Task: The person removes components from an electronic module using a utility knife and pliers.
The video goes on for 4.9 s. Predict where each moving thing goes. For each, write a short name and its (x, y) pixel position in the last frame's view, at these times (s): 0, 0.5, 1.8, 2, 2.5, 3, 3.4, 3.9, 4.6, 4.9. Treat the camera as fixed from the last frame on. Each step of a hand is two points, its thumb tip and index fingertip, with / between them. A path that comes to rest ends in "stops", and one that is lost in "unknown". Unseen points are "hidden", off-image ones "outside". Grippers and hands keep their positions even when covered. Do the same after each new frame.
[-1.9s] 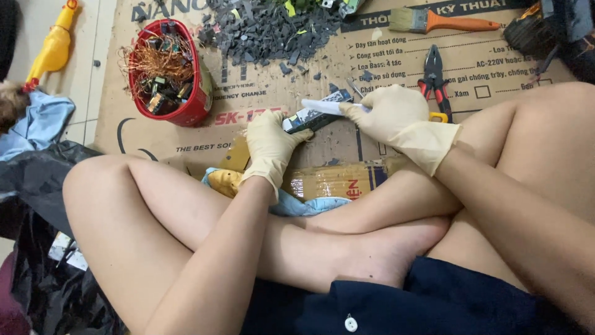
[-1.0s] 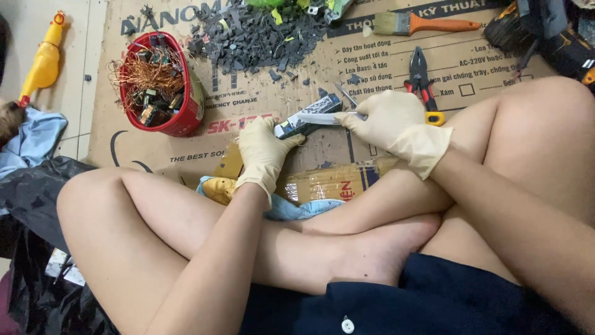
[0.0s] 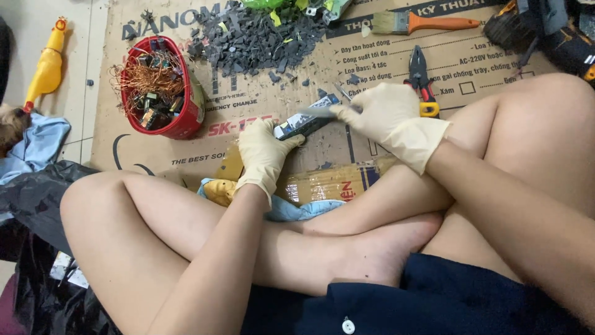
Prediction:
dark gray electronic module: (307, 118) (308, 118) (309, 116) (308, 117) (306, 117) (309, 114) (307, 115) (311, 115) (303, 103) (303, 103)
yellow-handled knife: (350, 113) (345, 118) (346, 116) (346, 115) (354, 108) (376, 64) (350, 84) (362, 82) (326, 123) (328, 123)
left hand: (303, 143)/(281, 136) (304, 142)/(283, 135) (303, 143)/(281, 135) (303, 142)/(282, 135) (302, 142)/(281, 135) (300, 137)/(284, 128) (300, 138)/(283, 130) (300, 139)/(286, 131) (302, 130)/(279, 127) (301, 129)/(279, 126)
right hand: (336, 110)/(354, 115) (332, 116)/(355, 122) (335, 113)/(356, 122) (335, 114)/(358, 121) (338, 102)/(357, 116) (376, 73)/(369, 68) (350, 81)/(368, 105) (356, 80)/(364, 88) (331, 126)/(329, 128) (331, 128)/(331, 129)

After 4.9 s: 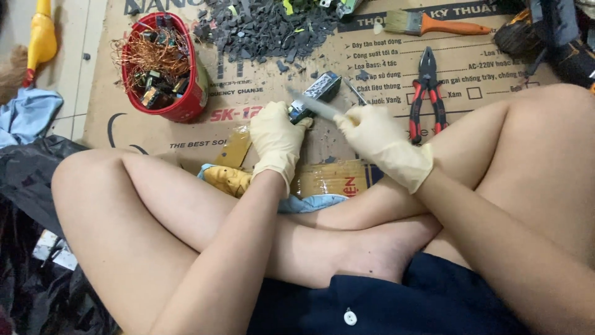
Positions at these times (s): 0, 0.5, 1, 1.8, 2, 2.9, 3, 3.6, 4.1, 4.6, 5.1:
dark gray electronic module: (313, 97) (314, 98) (312, 103) (321, 115) (323, 116) (326, 116) (326, 116) (325, 116) (324, 110) stops
yellow-handled knife: (340, 118) (353, 109) (390, 74) (399, 68) stops
flathead screwdriver: (363, 100) (363, 100) (363, 100) (368, 111) (367, 121) (360, 126) (359, 129) (352, 141) (347, 127) (347, 127) (353, 134)
left hand: (308, 123)/(287, 118) (309, 126)/(289, 119) (284, 120)/(274, 126) (316, 143)/(295, 122) (326, 134)/(309, 110) (328, 135)/(314, 106) (328, 135)/(312, 105) (333, 134)/(315, 108) (336, 132)/(311, 114) stops
right hand: (342, 123)/(341, 125) (352, 111)/(347, 112) (387, 84)/(394, 79) (372, 110)/(372, 108) (370, 119)/(370, 114) (360, 131)/(362, 129) (355, 131)/(358, 133) (343, 141)/(363, 156) (350, 121)/(360, 147) (352, 117)/(369, 140) (349, 135)/(362, 148)

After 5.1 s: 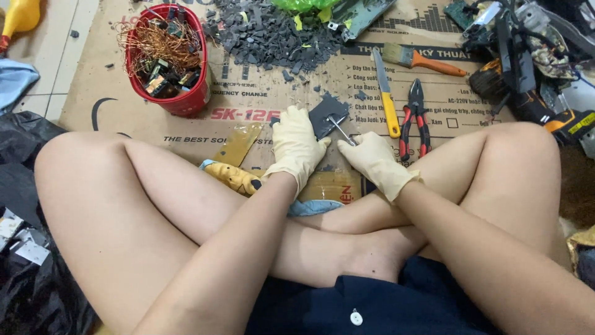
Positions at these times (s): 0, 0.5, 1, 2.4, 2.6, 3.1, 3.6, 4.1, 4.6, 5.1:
flathead screwdriver: (352, 142) (350, 139) (343, 138) (366, 119) (364, 120) (359, 139) (355, 138) (355, 131) stops
left hand: (327, 141)/(305, 120) (326, 136)/(299, 122) (325, 143)/(306, 131) (322, 113)/(305, 113) (325, 117)/(307, 116) (324, 121)/(312, 111) (320, 124)/(311, 108) (318, 131)/(308, 109) (323, 126)/(309, 110) (321, 107)/(322, 97)
right hand: (338, 146)/(347, 159) (341, 141)/(349, 151) (338, 142)/(349, 148) (354, 120)/(353, 134) (353, 118)/(354, 135) (354, 137)/(354, 147) (352, 140)/(353, 153) (353, 134)/(353, 135) stops

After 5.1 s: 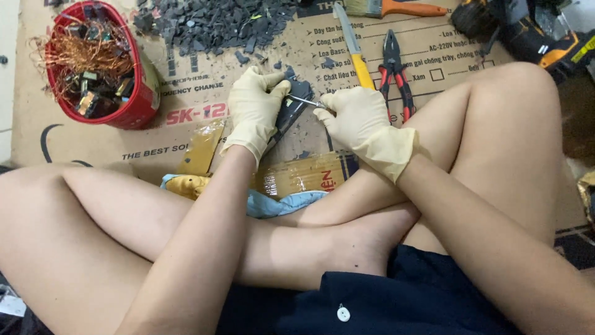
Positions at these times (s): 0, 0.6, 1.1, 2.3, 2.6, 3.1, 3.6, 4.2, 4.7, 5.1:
dark gray electronic module: (285, 111) (288, 115) (288, 115) (288, 115) (288, 115) (288, 115) (271, 107) (269, 105) stops
flathead screwdriver: (322, 106) (324, 103) (323, 104) (325, 104) (325, 104) (323, 105) (326, 108) (315, 109) (303, 121) (295, 128)
left hand: (285, 87)/(284, 75) (258, 75)/(258, 80) (246, 75)/(255, 79) (257, 85)/(255, 86) (257, 86)/(258, 90) (265, 90)/(264, 85) (250, 86)/(246, 101) (255, 86)/(253, 105) (262, 90)/(259, 106) (260, 90)/(258, 106)
right hand: (321, 113)/(328, 111) (322, 109)/(319, 101) (321, 108)/(316, 101) (323, 109)/(318, 101) (323, 108)/(319, 101) (321, 108)/(317, 103) (322, 112)/(324, 117) (314, 113)/(316, 119) (295, 124)/(309, 126) (294, 128)/(291, 141)

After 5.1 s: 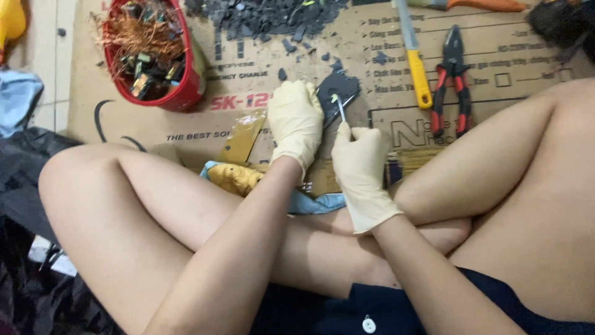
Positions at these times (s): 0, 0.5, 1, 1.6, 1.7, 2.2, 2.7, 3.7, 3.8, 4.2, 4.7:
flathead screwdriver: (347, 128) (359, 126) (357, 122) (372, 98) (373, 94) (383, 104) (385, 107) (380, 105) stops
left hand: (313, 83)/(307, 99) (311, 83)/(306, 99) (310, 84)/(305, 102) (312, 81)/(307, 99) (311, 82)/(306, 99) (311, 84)/(306, 100) (333, 80)/(313, 83) (349, 82)/(323, 81) (349, 81)/(321, 78) (347, 81)/(322, 79) (346, 83)/(322, 84)
right hand: (345, 127)/(340, 141) (351, 128)/(363, 143) (352, 125)/(357, 130) (373, 105)/(380, 103) (375, 92)/(382, 103) (382, 103)/(388, 121) (380, 110)/(380, 113) (381, 107)/(373, 113) (379, 110)/(372, 113) (377, 107)/(372, 110) (374, 109)/(370, 107)

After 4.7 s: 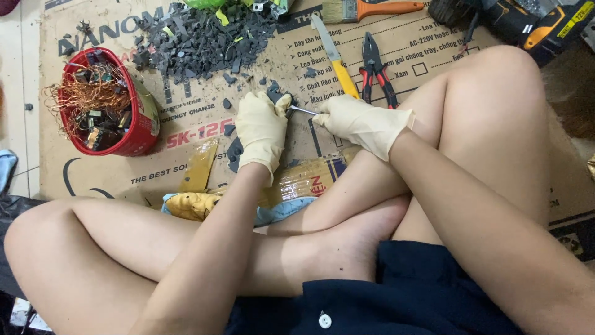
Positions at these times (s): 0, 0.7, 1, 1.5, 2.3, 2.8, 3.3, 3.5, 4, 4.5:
flathead screwdriver: (320, 115) (318, 116) (318, 116) (319, 115) (319, 115) (316, 110) (316, 98) (307, 101) (307, 109) (301, 107)
left hand: (288, 100)/(266, 105) (289, 91)/(268, 99) (287, 90)/(268, 96) (285, 87)/(268, 95) (284, 84)/(269, 97) (285, 86)/(267, 95) (279, 84)/(267, 96) (279, 86)/(266, 95) (282, 86)/(267, 98) (256, 82)/(260, 98)
right hand: (317, 119)/(316, 117) (315, 120)/(314, 116) (314, 119)/(314, 118) (317, 118)/(313, 119) (314, 118)/(316, 122) (312, 109)/(321, 112) (314, 97)/(319, 97) (306, 99)/(311, 96) (305, 113)/(307, 115) (299, 111)/(303, 114)

